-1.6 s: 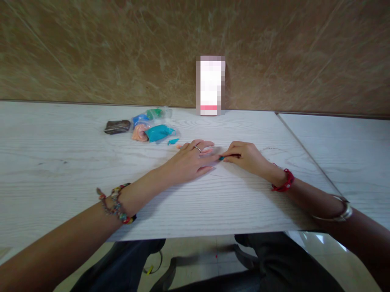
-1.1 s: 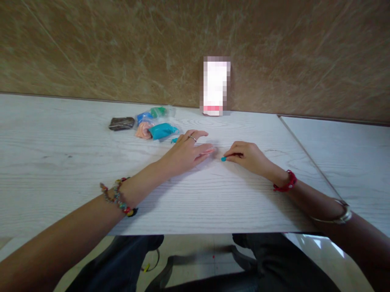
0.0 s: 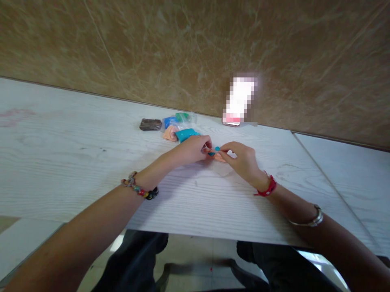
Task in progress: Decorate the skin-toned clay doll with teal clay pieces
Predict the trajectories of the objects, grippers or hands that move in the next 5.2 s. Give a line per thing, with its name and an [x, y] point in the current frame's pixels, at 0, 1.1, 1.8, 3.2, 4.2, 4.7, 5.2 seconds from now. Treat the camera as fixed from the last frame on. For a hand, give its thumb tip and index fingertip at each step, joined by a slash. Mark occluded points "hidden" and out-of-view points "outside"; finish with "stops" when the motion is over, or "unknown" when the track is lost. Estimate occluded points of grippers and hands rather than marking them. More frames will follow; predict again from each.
small teal clay piece: [218, 148] [224, 145] [220, 147] [228, 142] hidden hidden hidden
leftover teal clay scrap: hidden [203, 143] [216, 147] hidden hidden hidden hidden
left hand: [209, 156]/[210, 151] [202, 146]/[203, 144] [217, 149]/[218, 149] [206, 141]/[204, 139] [206, 143]/[206, 141] stops
right hand: [219, 151]/[219, 154] [226, 146]/[222, 145] [222, 146]/[219, 150] [231, 143]/[227, 144] [234, 143]/[235, 147] [246, 151]/[245, 153] [255, 159]/[247, 154]

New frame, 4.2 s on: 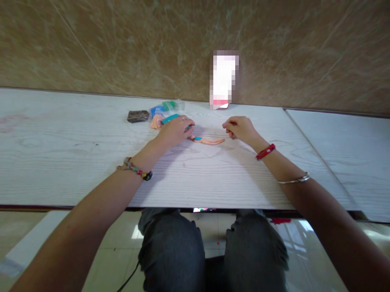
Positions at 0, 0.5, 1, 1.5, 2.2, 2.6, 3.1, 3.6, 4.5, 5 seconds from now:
right hand: [220, 126]/[222, 130] [234, 133]/[233, 134] [242, 139]/[236, 135] [246, 140]/[239, 137] [235, 143]/[230, 141] [236, 143]/[231, 141] [235, 147]/[228, 145] [234, 149]/[228, 148] [231, 144]/[227, 146] [230, 146]/[225, 148]

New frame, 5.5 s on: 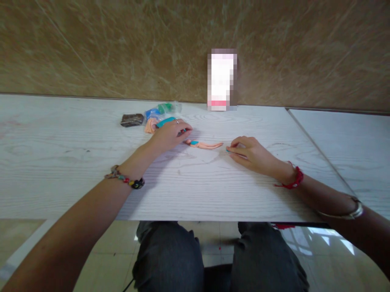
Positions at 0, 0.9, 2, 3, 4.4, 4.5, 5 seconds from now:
left hand: [190, 131]/[191, 131] [190, 131]/[191, 131] [229, 157]/[229, 151] [221, 149]/[222, 145] [234, 157]/[238, 148] [235, 157]/[237, 150] [230, 148]/[233, 145]
right hand: [231, 153]/[225, 153] [235, 146]/[233, 140] [233, 147]/[231, 151] [232, 147]/[229, 151] [246, 139]/[240, 139] [246, 138]/[241, 139] [242, 141]/[236, 142]

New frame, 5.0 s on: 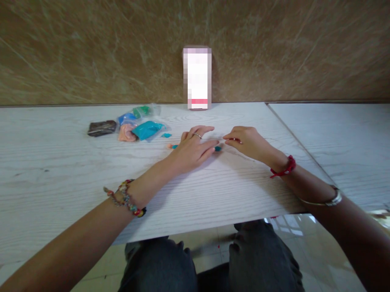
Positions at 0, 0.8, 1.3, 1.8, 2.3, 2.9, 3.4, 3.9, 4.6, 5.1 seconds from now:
small teal clay piece: [218, 148] [212, 148] [208, 152] [210, 152] [212, 152] [210, 147] [182, 142] [179, 142] [176, 147] [181, 150]
left hand: [214, 149]/[217, 146] [165, 127]/[167, 130] [197, 152]/[199, 151] [205, 157]/[205, 155] [183, 141]/[185, 141] [176, 147]/[169, 138] [174, 153]/[175, 146] [171, 153]/[175, 143] [174, 155]/[175, 144] [175, 155]/[175, 146]
right hand: [226, 141]/[221, 142] [214, 148]/[210, 149] [210, 153]/[206, 154] [210, 151]/[208, 156] [214, 152]/[209, 152] [213, 146]/[210, 149] [185, 142]/[184, 146] [181, 144]/[183, 146] [179, 148]/[180, 152] [184, 153]/[185, 156]

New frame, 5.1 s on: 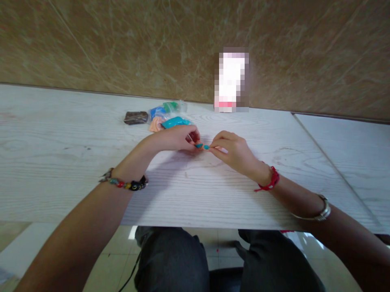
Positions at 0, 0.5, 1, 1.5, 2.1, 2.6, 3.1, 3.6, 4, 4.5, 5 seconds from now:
small teal clay piece: [207, 147] [213, 163] [213, 163] [213, 164] [212, 163] [213, 163] [214, 163] [214, 163] [214, 162] [213, 161] [202, 141]
left hand: [199, 151]/[199, 142] [208, 155]/[204, 157] [204, 171]/[205, 170] [201, 174]/[206, 169] [201, 174]/[205, 168] [201, 174]/[207, 165] [201, 176]/[209, 166] [201, 176]/[209, 169] [198, 171]/[204, 165] [210, 164]/[209, 170] [196, 144]/[194, 136]
right hand: [209, 150]/[209, 153] [215, 161]/[213, 166] [214, 163]/[211, 166] [216, 162]/[213, 167] [214, 163]/[212, 166] [215, 163]/[213, 166] [218, 162]/[215, 166] [217, 164]/[212, 165] [217, 163]/[214, 165] [219, 159]/[212, 162] [206, 141]/[205, 147]

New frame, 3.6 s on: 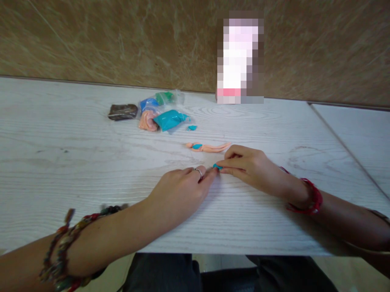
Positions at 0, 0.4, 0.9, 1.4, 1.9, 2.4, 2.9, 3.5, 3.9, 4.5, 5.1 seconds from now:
small teal clay piece: [218, 166] [217, 166] [216, 166] [202, 140] [200, 145] [204, 167] [203, 166] [207, 165] [206, 162] [203, 152] [202, 153]
skin-toned clay doll: [207, 148] [207, 148] [207, 148] [207, 148] [204, 152] [207, 150] [207, 150] [207, 150] [207, 151] [207, 157] [207, 157]
left hand: [201, 182]/[211, 173] [198, 177]/[205, 169] [212, 170]/[211, 176] [196, 144]/[193, 134] [198, 153]/[196, 147] [199, 163]/[200, 160] [198, 167]/[201, 167] [194, 152]/[197, 149] [198, 154]/[197, 149] [203, 160]/[200, 153] [204, 160]/[200, 153]
right hand: [221, 169]/[215, 169] [221, 167]/[217, 169] [224, 165]/[215, 167] [207, 140]/[206, 146] [206, 146]/[203, 148] [209, 165]/[205, 170] [207, 167]/[205, 171] [210, 168]/[201, 165] [212, 162]/[209, 167] [210, 155]/[206, 157] [207, 155]/[204, 156]

